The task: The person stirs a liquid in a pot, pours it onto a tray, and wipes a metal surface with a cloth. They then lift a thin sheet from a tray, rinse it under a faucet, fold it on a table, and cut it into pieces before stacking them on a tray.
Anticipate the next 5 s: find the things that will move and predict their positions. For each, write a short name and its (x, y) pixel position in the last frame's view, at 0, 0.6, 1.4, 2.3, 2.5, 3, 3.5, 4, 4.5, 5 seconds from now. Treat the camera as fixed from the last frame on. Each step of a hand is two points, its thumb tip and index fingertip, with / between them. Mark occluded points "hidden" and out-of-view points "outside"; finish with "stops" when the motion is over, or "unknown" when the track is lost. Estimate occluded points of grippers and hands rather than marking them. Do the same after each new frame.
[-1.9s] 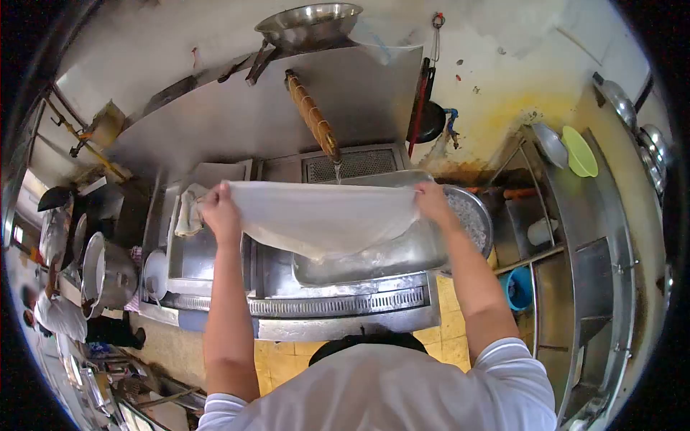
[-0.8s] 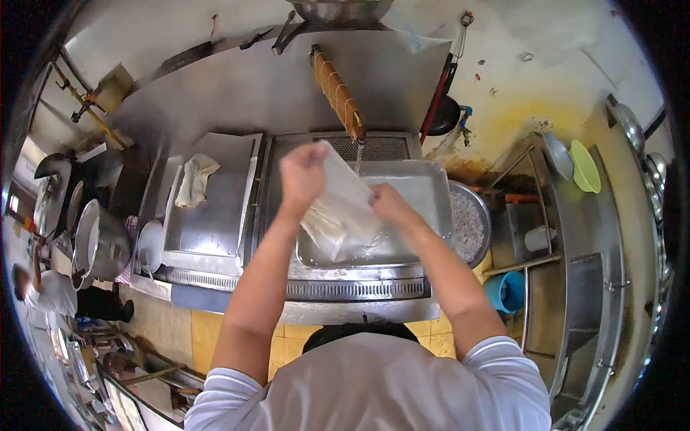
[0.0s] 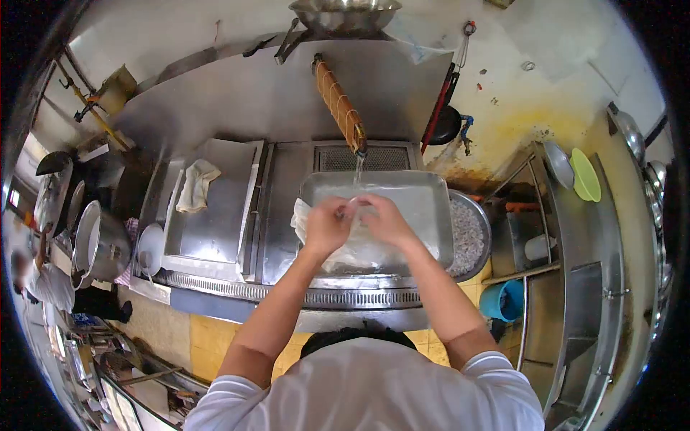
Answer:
wet white cloth: (341, 239) (339, 216) (348, 243) (332, 210) (346, 226) (347, 221) (349, 227) (355, 219) (351, 226) (353, 229)
left hand: (340, 211)/(346, 206) (316, 164)/(319, 156) (340, 240)/(336, 242) (274, 161)/(279, 161) (320, 194)/(328, 184) (295, 203)/(288, 201) (373, 173)/(372, 167) (345, 170)/(340, 171) (340, 178)/(344, 169) (337, 183)/(344, 175)
right hand: (362, 210)/(355, 202) (378, 205)/(376, 205) (389, 239)/(390, 237) (386, 209)/(385, 208) (357, 195)/(352, 192) (395, 192)/(393, 194) (362, 194)/(352, 192) (386, 197)/(381, 192) (358, 187)/(350, 183) (341, 187)/(338, 185)

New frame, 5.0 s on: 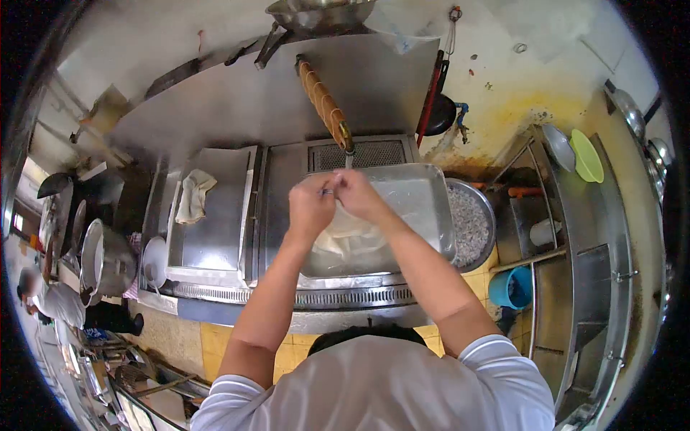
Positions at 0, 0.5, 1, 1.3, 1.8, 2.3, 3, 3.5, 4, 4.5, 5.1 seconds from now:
wet white cloth: (347, 230) (333, 220) (324, 213) (347, 234) (351, 239) (358, 226) (372, 183) (371, 208) (370, 206) (366, 221) (366, 221)
left hand: (327, 185)/(333, 176) (294, 187)/(304, 171) (266, 172)/(272, 155) (322, 188)/(326, 179) (325, 188)/(333, 177) (362, 164)/(360, 172) (221, 162)/(215, 171) (297, 160)/(293, 156) (325, 249)/(322, 240) (350, 194)/(350, 185) (283, 284)/(276, 283)
right hand: (332, 188)/(329, 186) (351, 202)/(344, 199) (358, 203)/(355, 202) (336, 188)/(327, 182) (339, 188)/(330, 183) (360, 176)/(362, 177) (552, 114)/(544, 116) (453, 149)/(447, 154) (432, 246)/(429, 239) (354, 190)/(350, 184) (306, 261)/(304, 251)

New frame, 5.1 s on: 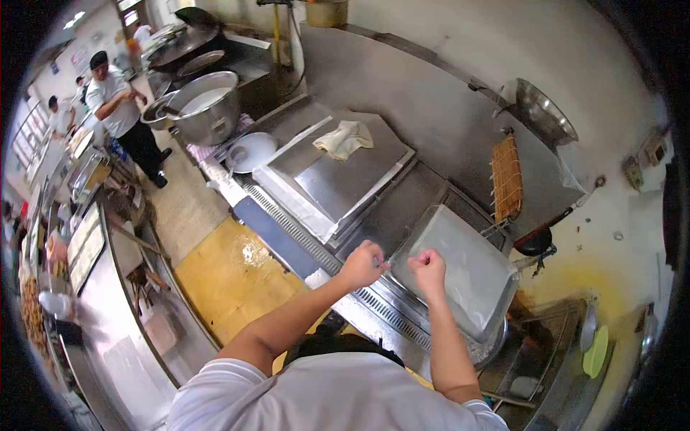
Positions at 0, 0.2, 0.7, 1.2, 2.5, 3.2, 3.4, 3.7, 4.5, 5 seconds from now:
left hand: (387, 266)/(381, 261) (384, 285)/(381, 268) (331, 318)/(324, 301) (232, 357)/(220, 345) (152, 392)/(146, 384) (121, 367)/(118, 360) (123, 356)/(121, 346) (127, 362)/(125, 353) (134, 380)/(132, 370) (119, 341)/(119, 335)
right hand: (415, 264)/(417, 256) (406, 275)/(410, 259) (363, 303)/(368, 300) (265, 375)/(247, 362) unknown

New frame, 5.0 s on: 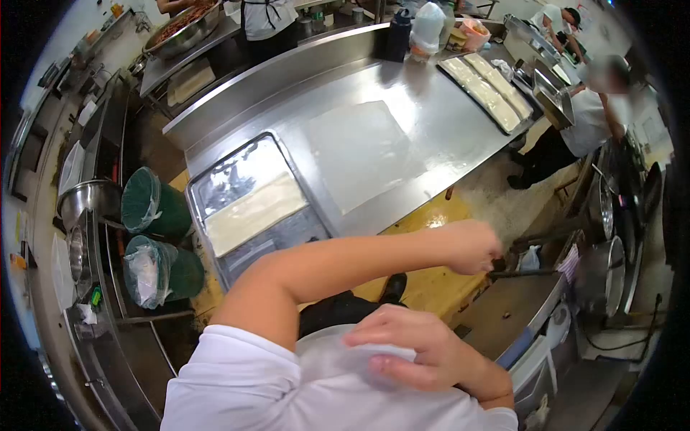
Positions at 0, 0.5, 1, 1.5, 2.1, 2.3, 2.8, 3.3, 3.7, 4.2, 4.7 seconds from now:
thin rice noodle sheet: (361, 153) (361, 153) (361, 153) (361, 153) (358, 143) (358, 142) (356, 135) (358, 144) (360, 145) (367, 148) (361, 165)
left hand: (489, 269)/(491, 260) (440, 245)/(437, 237) (378, 186)/(373, 184) (306, 120)/(299, 120) (309, 121)/(303, 122) (312, 120)/(304, 122) (313, 114)/(309, 117) (307, 117)/(304, 120) (309, 119)/(305, 123) (309, 143)/(309, 139) (343, 150)/(343, 147)
right hand: (379, 360)/(351, 339) (500, 243)/(498, 238) (454, 187)/(450, 173) (409, 155)/(406, 147) (383, 136)/(379, 130) (386, 133)/(381, 127) (332, 97)/(324, 95) (368, 102)/(361, 106) (379, 97)/(377, 99) (404, 107)/(403, 108) (379, 139)/(372, 126)

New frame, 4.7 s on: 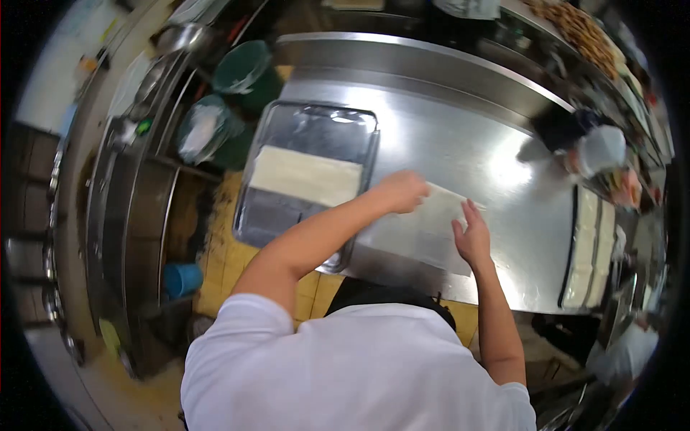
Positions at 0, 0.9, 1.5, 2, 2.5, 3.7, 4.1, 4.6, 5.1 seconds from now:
left hand: (417, 202)/(421, 198) (397, 167)/(397, 158) (410, 184)/(405, 176) (405, 181)/(399, 178) (408, 179)/(403, 174) (412, 177)/(411, 171) (410, 180)/(409, 173) (411, 184)/(404, 180) (412, 183)/(407, 179)
right hand: (455, 223)/(463, 204) (427, 209)/(448, 192) (429, 211)/(450, 193) (439, 211)/(458, 193) (460, 215)/(481, 203) unknown

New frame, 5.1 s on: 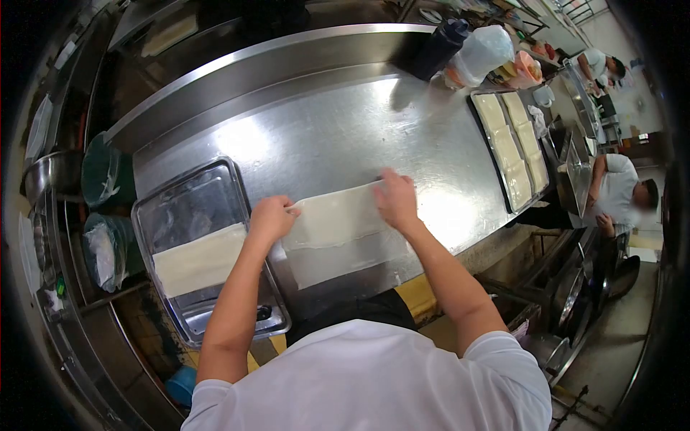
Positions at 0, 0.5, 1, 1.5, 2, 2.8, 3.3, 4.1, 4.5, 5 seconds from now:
thin rice noodle sheet: (343, 232) (342, 233) (344, 232) (354, 248) (359, 273) (354, 277) (357, 272) (436, 291) (266, 318) (192, 279)
left hand: (298, 212)/(291, 209) (292, 213)/(285, 212) (295, 212)/(287, 208) (292, 248)/(287, 242) (309, 307)/(307, 301) (302, 284)/(296, 274) (308, 274)/(301, 277) (488, 334)/(467, 339) (195, 310)/(197, 316) (149, 274)/(154, 277)
right hand: (376, 191)/(383, 170) (374, 196)/(367, 194) (390, 190)/(386, 190) (411, 213)/(410, 210) (417, 273)/(413, 270) (310, 277)/(310, 269) (396, 279)/(395, 269) (439, 266)/(425, 251) (319, 298)/(313, 291) (227, 261)/(227, 257)

